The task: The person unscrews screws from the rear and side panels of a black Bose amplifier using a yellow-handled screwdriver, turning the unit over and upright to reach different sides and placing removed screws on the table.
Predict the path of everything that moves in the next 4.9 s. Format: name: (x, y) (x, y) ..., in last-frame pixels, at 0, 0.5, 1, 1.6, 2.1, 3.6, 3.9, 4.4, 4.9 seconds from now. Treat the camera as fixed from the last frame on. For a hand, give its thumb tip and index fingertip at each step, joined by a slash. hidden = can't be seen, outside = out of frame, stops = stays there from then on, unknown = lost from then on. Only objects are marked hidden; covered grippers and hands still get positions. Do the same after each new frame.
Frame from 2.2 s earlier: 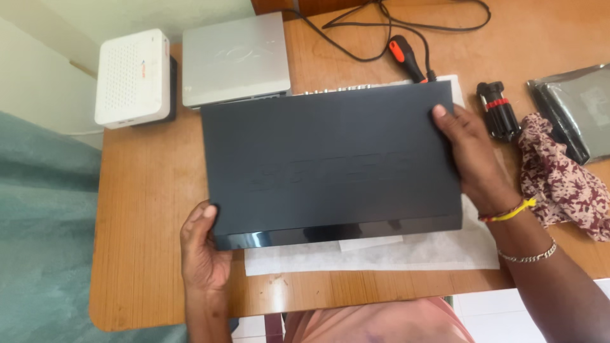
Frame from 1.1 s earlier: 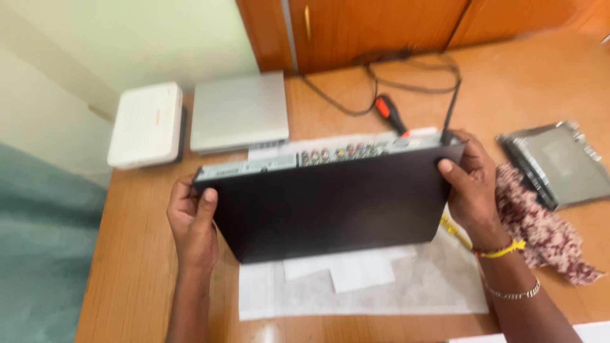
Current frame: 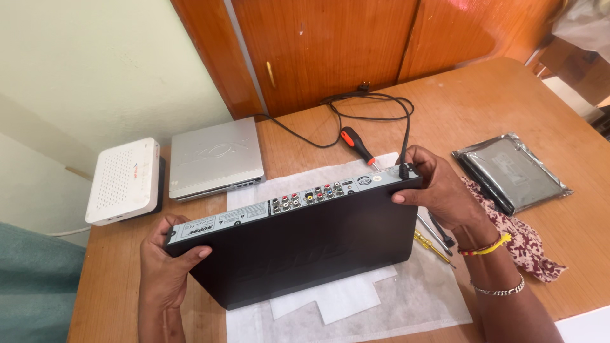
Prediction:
black Bose amplifier: (300, 242) (304, 238) (309, 235) (307, 262) (311, 263) (314, 265) (318, 262) (314, 265) (313, 263)
left hand: (213, 246)/(191, 230) (216, 241)/(190, 225) (209, 225)/(190, 220) (211, 234)/(209, 241) (218, 234)/(215, 241) (361, 190)/(355, 191) (365, 181)/(356, 191) (309, 197)/(299, 182) (209, 259)/(214, 266)
right hand: (392, 200)/(405, 172) (395, 195)/(407, 166) (385, 182)/(399, 160) (363, 192)/(363, 184) (364, 196)/(365, 189) (366, 194)/(370, 190) (368, 188)/(365, 184) (364, 187)/(364, 175) (207, 235)/(222, 229)

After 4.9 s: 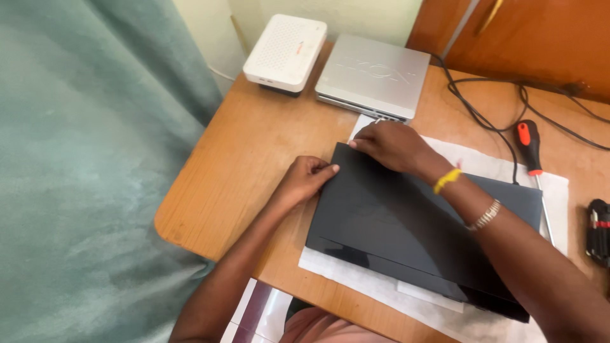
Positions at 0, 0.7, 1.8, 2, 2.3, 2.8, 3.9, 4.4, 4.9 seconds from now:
left hand: (336, 168)/(333, 177) (347, 170)/(337, 180) (354, 146)/(346, 158) (344, 132)/(349, 152) (331, 127)/(350, 143) (334, 125)/(353, 138) (356, 150)/(348, 153) (359, 160)/(349, 161) (360, 165)/(351, 158)
right hand: (353, 146)/(363, 149) (350, 145)/(348, 152) (442, 177)/(443, 170) (375, 159)/(379, 159) (351, 151)/(367, 160) (349, 140)/(370, 161) (553, 186)/(559, 189) (525, 211)/(523, 209) (522, 213)/(524, 211)

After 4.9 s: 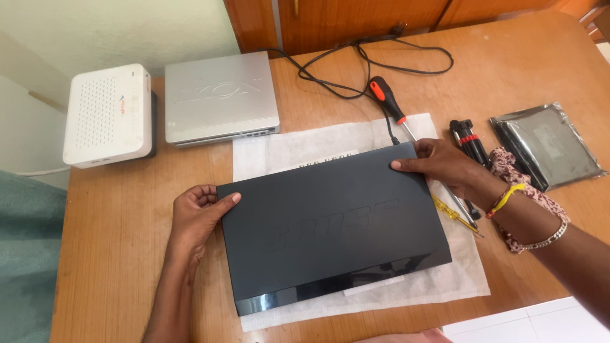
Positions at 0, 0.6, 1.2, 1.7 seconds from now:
left hand: (238, 195)/(228, 191) (238, 196)/(227, 190) (235, 194)/(224, 187) (296, 149)/(295, 145)

